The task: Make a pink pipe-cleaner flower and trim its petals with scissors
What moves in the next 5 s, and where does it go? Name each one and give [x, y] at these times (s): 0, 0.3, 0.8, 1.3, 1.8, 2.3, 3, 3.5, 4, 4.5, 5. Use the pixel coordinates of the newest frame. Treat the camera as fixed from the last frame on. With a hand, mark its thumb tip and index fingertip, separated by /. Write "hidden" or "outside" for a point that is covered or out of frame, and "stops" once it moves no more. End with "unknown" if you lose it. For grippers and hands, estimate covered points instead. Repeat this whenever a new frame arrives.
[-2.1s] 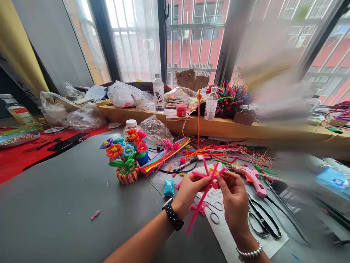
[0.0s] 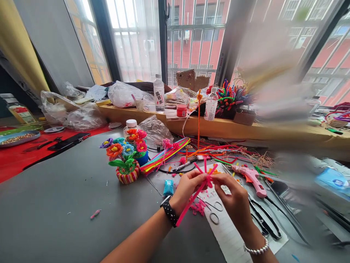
pink pipe-cleaner flower: [208, 178] [207, 180] [208, 179] [211, 184] [211, 184] [211, 186] [210, 183] [210, 191] [211, 192] [211, 183] [211, 186]
left hand: [209, 175]/[206, 179] [209, 176]/[206, 179] [210, 176]/[209, 180] [214, 182]/[212, 184] [216, 184]/[216, 187] [213, 185]/[213, 189] [215, 185]/[212, 185] [213, 193]/[209, 192] [216, 194]/[212, 194] [213, 184]/[212, 184] [214, 185]/[211, 186]
right hand: [216, 183]/[211, 180] [215, 184]/[208, 181] [215, 180]/[212, 176] [216, 179]/[214, 180] [216, 180]/[215, 186] [219, 185]/[213, 180] [216, 184]/[213, 183] [212, 190]/[213, 192] [217, 193]/[214, 198] [217, 186]/[213, 181] [218, 187]/[215, 185]

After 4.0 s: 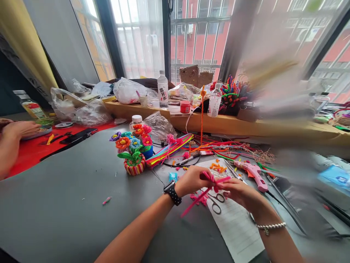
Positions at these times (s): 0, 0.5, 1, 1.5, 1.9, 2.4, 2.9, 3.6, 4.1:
pink pipe-cleaner flower: [214, 183] [213, 175] [213, 178] [212, 178] [212, 178] [211, 174] [211, 176] [210, 175] [216, 168]
left hand: [218, 186]/[215, 185] [216, 176]/[215, 176] [216, 177]/[214, 178] [215, 178]/[212, 180] [214, 176]/[211, 174] [214, 174]/[213, 170] [216, 178]/[214, 172] [214, 177]/[206, 176] [207, 160]/[209, 164]
right hand: [219, 185]/[216, 189] [219, 178]/[216, 173] [220, 179]/[217, 177] [219, 179]/[216, 177] [219, 179]/[217, 177] [226, 169]/[218, 172] [217, 173]/[216, 180] [221, 171]/[220, 183] [222, 170]/[221, 174]

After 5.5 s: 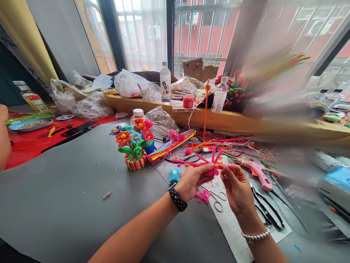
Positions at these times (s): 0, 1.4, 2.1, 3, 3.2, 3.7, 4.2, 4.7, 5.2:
left hand: [215, 164]/[215, 166] [217, 165]/[217, 170] [214, 163]/[216, 168] [217, 165]/[217, 170] [216, 165]/[216, 168] [219, 168]/[216, 173] [217, 168]/[218, 174] [212, 163]/[210, 168] [216, 166]/[214, 174]
right hand: [226, 169]/[229, 168] [223, 171]/[222, 165] [223, 174]/[216, 167] [224, 169]/[221, 170] [225, 173]/[220, 165] [225, 177]/[216, 171] [217, 173]/[217, 177] [220, 171]/[218, 167] [220, 174]/[217, 170]

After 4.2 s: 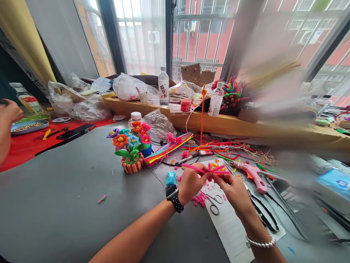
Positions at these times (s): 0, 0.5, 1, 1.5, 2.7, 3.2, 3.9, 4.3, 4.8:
left hand: [212, 172]/[213, 177] [208, 166]/[206, 171] [212, 169]/[210, 177] [212, 168]/[208, 175] [211, 167]/[209, 173] [214, 169]/[210, 177] [211, 168]/[209, 172] [213, 169]/[212, 176] [213, 168]/[212, 176]
right hand: [213, 176]/[213, 181] [216, 174]/[214, 170] [215, 177]/[212, 174] [217, 178]/[212, 174] [215, 175]/[213, 171] [218, 180]/[212, 176] [220, 170]/[216, 175] [215, 174]/[215, 179] [216, 173]/[216, 181]

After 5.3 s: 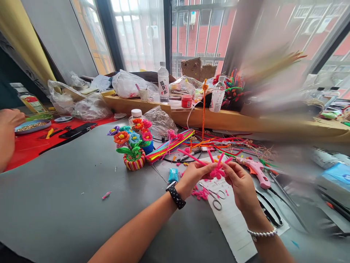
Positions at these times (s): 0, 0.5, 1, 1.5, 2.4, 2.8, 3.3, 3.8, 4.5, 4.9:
pink pipe-cleaner flower: [217, 170] [215, 168] [214, 169] [214, 169] [212, 168] stops
left hand: [218, 166]/[218, 172] [215, 166]/[213, 168] [217, 166]/[214, 168] [216, 168]/[212, 169] [212, 165]/[210, 165] [210, 165]/[209, 164] [210, 165]/[210, 165] [214, 165]/[210, 166] [213, 166]/[210, 166] [212, 163]/[212, 164]
right hand: [222, 166]/[223, 166] [223, 165]/[223, 163] [224, 165]/[225, 165] [223, 166]/[228, 162] [222, 172]/[216, 166] [221, 173]/[213, 166] [219, 174]/[212, 167] [218, 173]/[211, 167] [218, 170]/[217, 170] [220, 168]/[219, 167]

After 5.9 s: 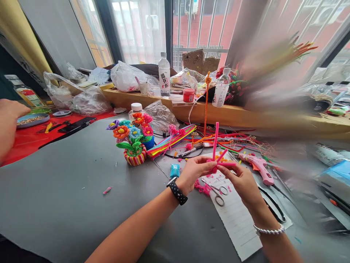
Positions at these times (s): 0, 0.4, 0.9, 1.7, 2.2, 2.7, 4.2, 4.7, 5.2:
left hand: [218, 164]/[216, 162] [218, 165]/[214, 165] [215, 164]/[213, 162] [213, 161]/[202, 157] [214, 163]/[205, 160] [218, 160]/[204, 156] [214, 157]/[200, 154] [216, 160]/[202, 157] [215, 160]/[202, 156]

